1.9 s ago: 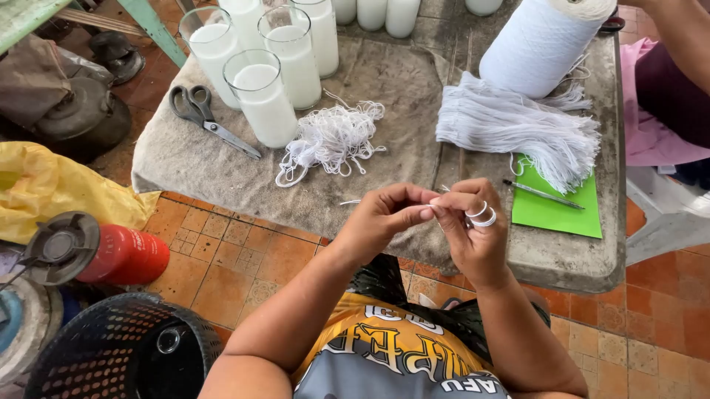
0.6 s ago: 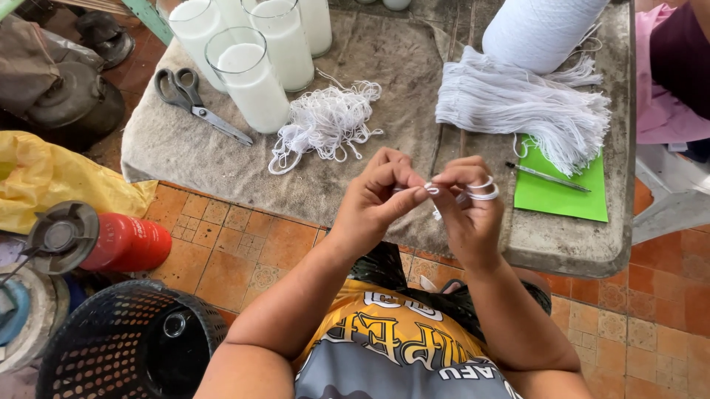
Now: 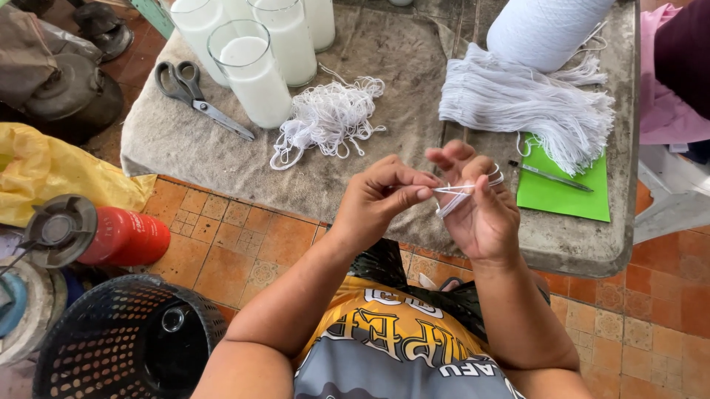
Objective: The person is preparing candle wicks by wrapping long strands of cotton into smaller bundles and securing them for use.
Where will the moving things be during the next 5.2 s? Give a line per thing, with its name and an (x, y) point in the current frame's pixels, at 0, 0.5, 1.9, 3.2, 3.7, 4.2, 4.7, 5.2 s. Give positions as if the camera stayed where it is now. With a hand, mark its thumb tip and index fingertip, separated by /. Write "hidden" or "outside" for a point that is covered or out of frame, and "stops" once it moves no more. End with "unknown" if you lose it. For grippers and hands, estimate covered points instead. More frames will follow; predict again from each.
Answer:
looped bundle of white wick strings: (457, 199) (452, 200) (382, 117) (533, 189) (534, 191) (537, 188) (485, 185) (478, 181)
single white cotton strand: hidden hidden hidden (350, 193) (352, 193) (352, 192) (438, 187) (440, 162)
left hand: (429, 189)/(428, 181) (433, 205)/(436, 205) (133, 158)/(119, 162) (440, 154)/(439, 151) (440, 155)/(440, 152) (448, 155)/(449, 150) (453, 177)/(458, 175) (407, 175)/(405, 169)
right hand: (480, 180)/(467, 195) (421, 211)/(453, 145) (342, 136)/(350, 87) (479, 177)/(475, 164) (479, 178)/(474, 165) (489, 174)/(502, 143) (447, 194)/(445, 182) (479, 146)/(475, 153)

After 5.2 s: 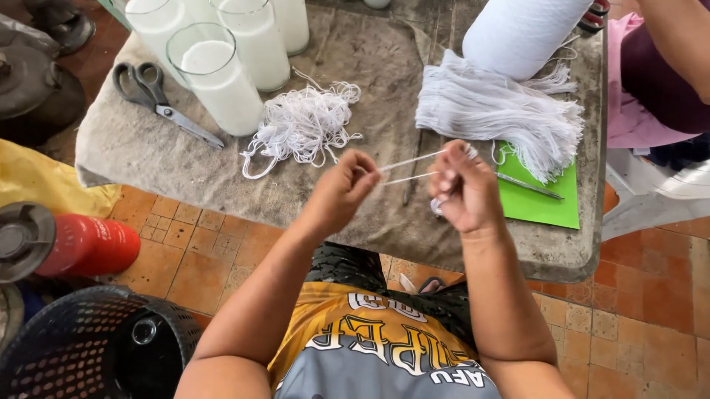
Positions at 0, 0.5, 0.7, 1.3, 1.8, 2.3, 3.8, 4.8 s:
looped bundle of white wick strings: (449, 188) (469, 197) (470, 197) (470, 198) (513, 193) (446, 197) (439, 190) (547, 183)
single white cotton strand: (410, 168) (402, 165) (401, 163) (416, 170) (417, 165) (387, 186) (385, 178) hidden
left hand: (377, 182)/(375, 176) (297, 170)/(297, 167) (303, 169)/(302, 166) (347, 194)/(341, 193) (311, 183)/(307, 177) (408, 195)/(410, 165) (381, 184)/(380, 177) (272, 133)/(266, 130)
right hand: (450, 152)/(447, 159) (499, 146)/(490, 150) (503, 148)/(493, 151) (500, 151)/(491, 150) (535, 151)/(538, 156) (398, 185)/(397, 179) (396, 183)/(397, 185) (579, 148)/(618, 127)

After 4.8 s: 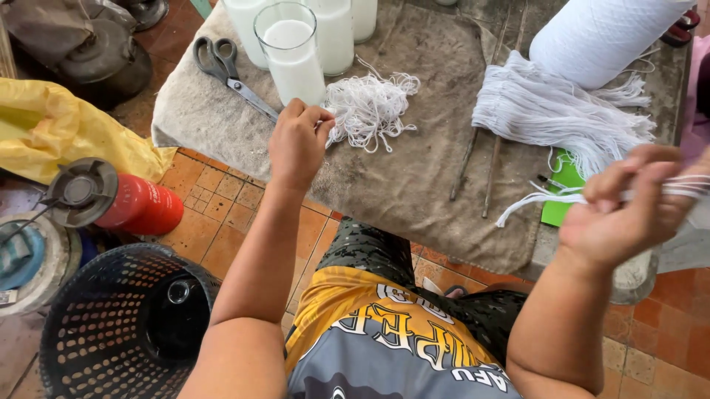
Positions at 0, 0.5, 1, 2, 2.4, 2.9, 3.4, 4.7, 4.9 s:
looped bundle of white wick strings: (610, 195) (430, 188) (427, 186) (406, 151) (474, 199) (494, 203) (477, 171) (536, 219) (531, 217)
single white cotton strand: hidden (315, 152) (315, 143) (351, 134) (415, 173) (446, 170) (434, 180) (454, 185) (450, 189)
left hand: (334, 124)/(329, 120) (316, 122)/(319, 123) (325, 133)/(316, 130) (380, 132)/(375, 129) (384, 154)/(372, 169) (414, 161)/(420, 156) (462, 193)/(471, 134) (376, 174)/(369, 176) (371, 183)/(367, 182)
right hand: (652, 161)/(695, 145) (331, 193)/(331, 145) (325, 189)/(325, 144) (378, 174)/(375, 140) (453, 184)/(452, 183) (486, 169)/(482, 170) (441, 167)/(439, 166) (539, 181)/(541, 186) (533, 183)/(536, 188)

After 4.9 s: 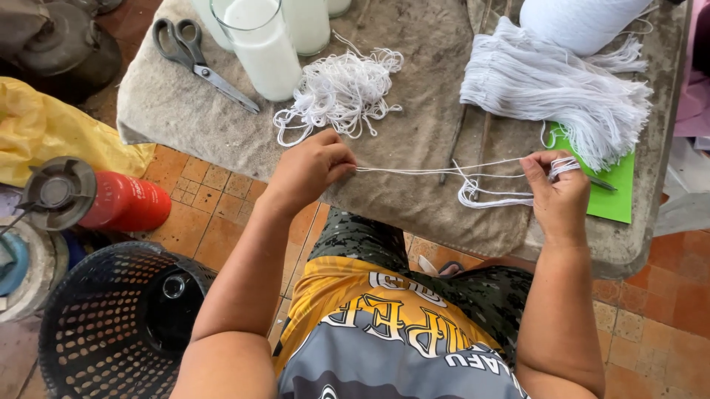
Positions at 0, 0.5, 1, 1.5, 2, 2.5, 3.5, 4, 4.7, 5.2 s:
looped bundle of white wick strings: (524, 194) (563, 216) (553, 236) (510, 191) (481, 205) (532, 204) (527, 223) (670, 305) (670, 279) (614, 239)
bunch of thin white sticks: hidden hidden hidden hidden (617, 192) (617, 192) (617, 192) (617, 192) (628, 183) (425, 61)
single white cotton strand: (438, 170) (455, 173) (444, 201) (450, 177) (479, 196) (498, 180) (513, 199) hidden hidden hidden
left hand: (355, 168)/(350, 167) (350, 164)/(343, 161) (372, 162)/(370, 150) (453, 185)/(456, 170) (486, 203)/(488, 197) (487, 180)/(493, 175) (496, 194)/(495, 186) (577, 187)/(571, 188) (610, 193)/(625, 177) (427, 99)/(433, 74)
right hand: (526, 158)/(529, 163) (590, 199)/(585, 198) (540, 225)/(546, 222) (458, 172)/(460, 171) (477, 187)/(470, 195) (493, 192)/(493, 190) (547, 202)/(528, 215) outside (691, 249)/outside (624, 213)/(645, 188)

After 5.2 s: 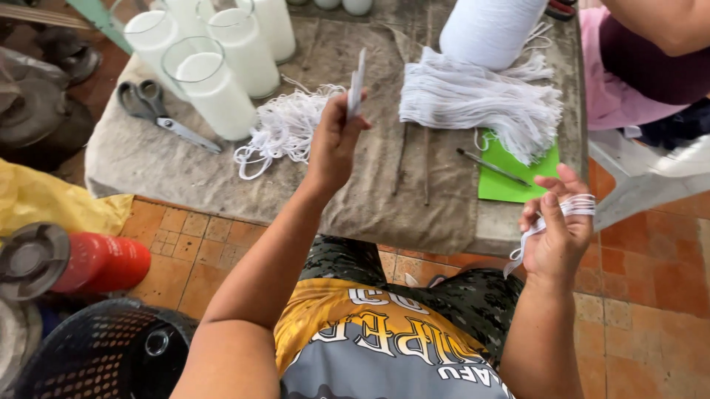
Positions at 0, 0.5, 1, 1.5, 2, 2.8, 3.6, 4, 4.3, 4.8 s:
looped bundle of white wick strings: (546, 219) (417, 140) (393, 153) (388, 146) (393, 147) stops
gray-handled scissors: (164, 122) (164, 122) (164, 122) (164, 122) (164, 122) (164, 122) (165, 117) (144, 132) (140, 133) (134, 133)
bunch of thin white sticks: (356, 89) (342, 124) (351, 128) (364, 142) (103, 73) (171, 98) stops
left hand: (365, 120)/(366, 98) (351, 135)/(356, 124) (365, 138)/(371, 134) (367, 150)/(366, 154) (149, 108)/(163, 96) (157, 95)/(138, 86) (159, 114)/(162, 104) (146, 130)/(140, 113) (150, 109)/(163, 119) (165, 81)/(154, 102)
right hand: (547, 195)/(561, 171) (382, 136)/(382, 124) (344, 128)/(353, 118) (348, 129)/(351, 121) (380, 95)/(367, 90) (377, 101)/(365, 96) stops

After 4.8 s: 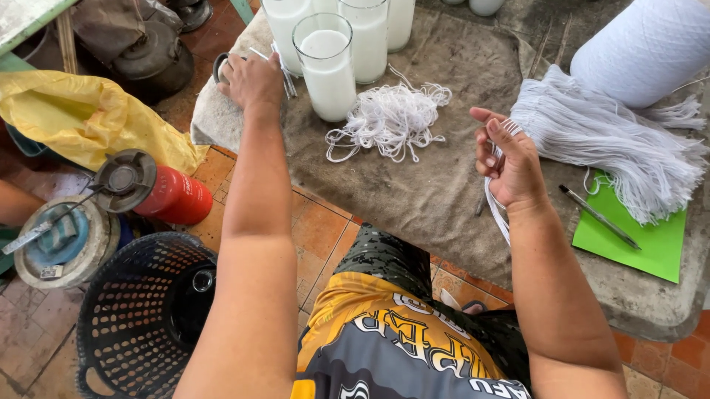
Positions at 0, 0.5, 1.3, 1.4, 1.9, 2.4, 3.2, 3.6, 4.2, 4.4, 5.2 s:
looped bundle of white wick strings: (493, 175) (492, 174) (484, 175) (482, 175) (463, 156) (523, 233) (574, 266) (583, 280) (589, 278) (616, 270) (535, 216)
single white cotton strand: hidden hidden hidden hidden (435, 154) (451, 183) (511, 213) (509, 216) (510, 207) (516, 199) (480, 206)
left hand: (276, 54)/(260, 72) (274, 60)/(263, 72) (392, 153)/(377, 151) (400, 155)/(390, 153) (440, 160)/(433, 162) (398, 157)/(378, 164) (444, 192)/(436, 191) (430, 181)/(424, 180) (425, 177)/(415, 171) (409, 167)/(404, 161) (480, 214)/(481, 206)
right hand: (490, 123)/(476, 112) (491, 123)/(476, 112) (467, 138)/(460, 128) (457, 144)/(451, 130) (427, 164)/(429, 157) (513, 196)/(511, 204) (597, 238)/(594, 244) (611, 252)/(614, 248) (617, 249)/(621, 248) (638, 238)/(643, 243) (495, 204)/(489, 207)

